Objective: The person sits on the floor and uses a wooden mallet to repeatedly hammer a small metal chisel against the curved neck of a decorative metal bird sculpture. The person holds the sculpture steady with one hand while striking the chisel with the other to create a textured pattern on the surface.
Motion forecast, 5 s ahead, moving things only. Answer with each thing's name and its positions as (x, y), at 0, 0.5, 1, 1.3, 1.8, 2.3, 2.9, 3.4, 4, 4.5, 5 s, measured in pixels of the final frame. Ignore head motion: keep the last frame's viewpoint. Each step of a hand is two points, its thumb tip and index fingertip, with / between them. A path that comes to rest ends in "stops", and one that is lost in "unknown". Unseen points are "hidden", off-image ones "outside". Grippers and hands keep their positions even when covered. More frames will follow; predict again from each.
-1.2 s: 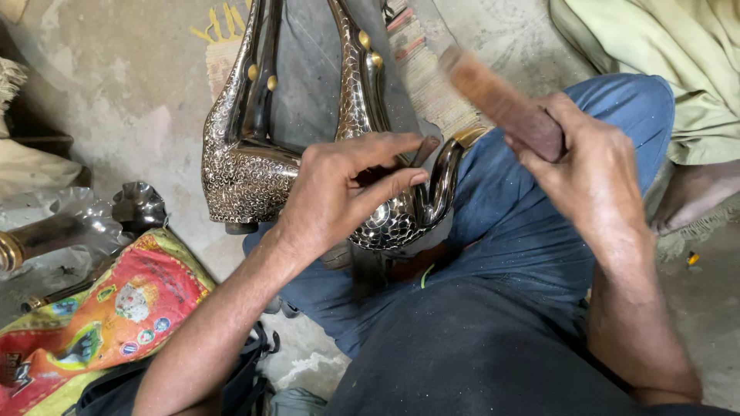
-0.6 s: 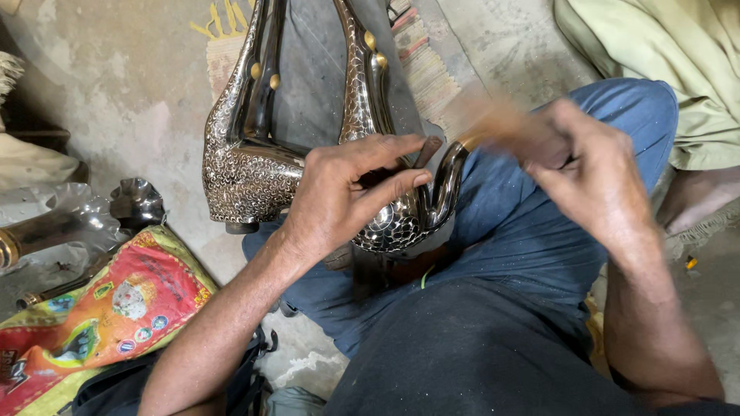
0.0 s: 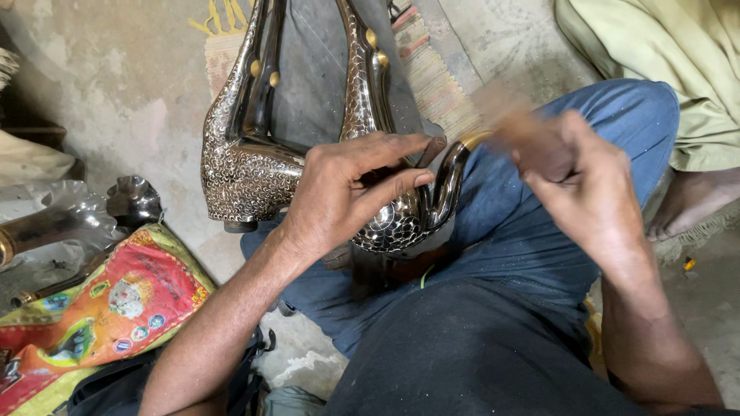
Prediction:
wooden mallet: (526, 134) (497, 149) (530, 122) (545, 96) (532, 36) (535, 43) (481, 113) (482, 116) (521, 70) (480, 116) (512, 92)
small metal chisel: (427, 156) (425, 158) (428, 157) (403, 144) stops
left hand: (422, 185)/(424, 149) (422, 184)/(424, 150) (423, 185)/(427, 149) (407, 160)/(399, 130) (410, 165)/(400, 127) (412, 167)/(399, 126) (410, 168)/(397, 131) stops
right hand: (528, 168)/(540, 147) (527, 169)/(539, 164) (529, 173)/(534, 147) (524, 137)/(548, 118) (515, 96)/(535, 57) (507, 112)/(545, 107) (533, 140)/(537, 115) (529, 141)/(524, 108) (526, 134)/(530, 112) (529, 137)/(527, 106) (523, 130)/(525, 93)

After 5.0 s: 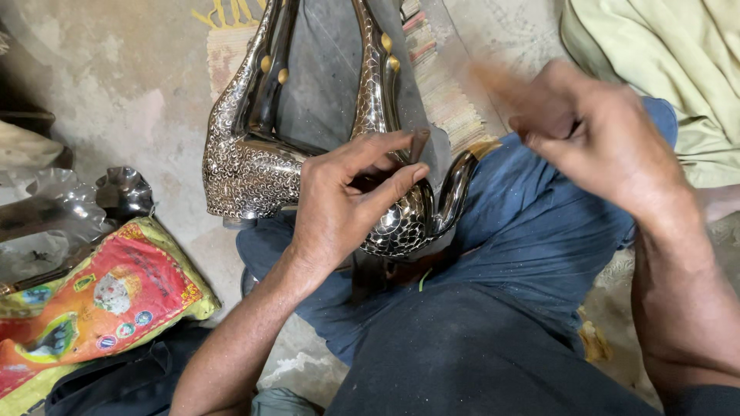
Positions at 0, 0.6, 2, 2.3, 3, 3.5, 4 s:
wooden mallet: (523, 102) (490, 127) (470, 147) (454, 138) (451, 153) (459, 168) (460, 163)
small metal chisel: (416, 148) (415, 150) (295, 157) (313, 191) (371, 218) (361, 225) (358, 226)
patterned metal animal sculpture: (332, 147) (333, 147) (321, 163) (319, 160) (331, 183) stops
left hand: (417, 174)/(409, 139) (417, 176)/(409, 141) (303, 157)/(292, 146) (339, 188)/(311, 174) (393, 213)/(373, 204) (387, 215)/(372, 204) (385, 216)/(368, 208)
right hand: (531, 140)/(535, 103) (535, 150)/(533, 117) (435, 185)/(451, 152) (444, 189)/(459, 154) (497, 143)/(489, 116) (506, 147)/(512, 123) (509, 143)/(504, 120)

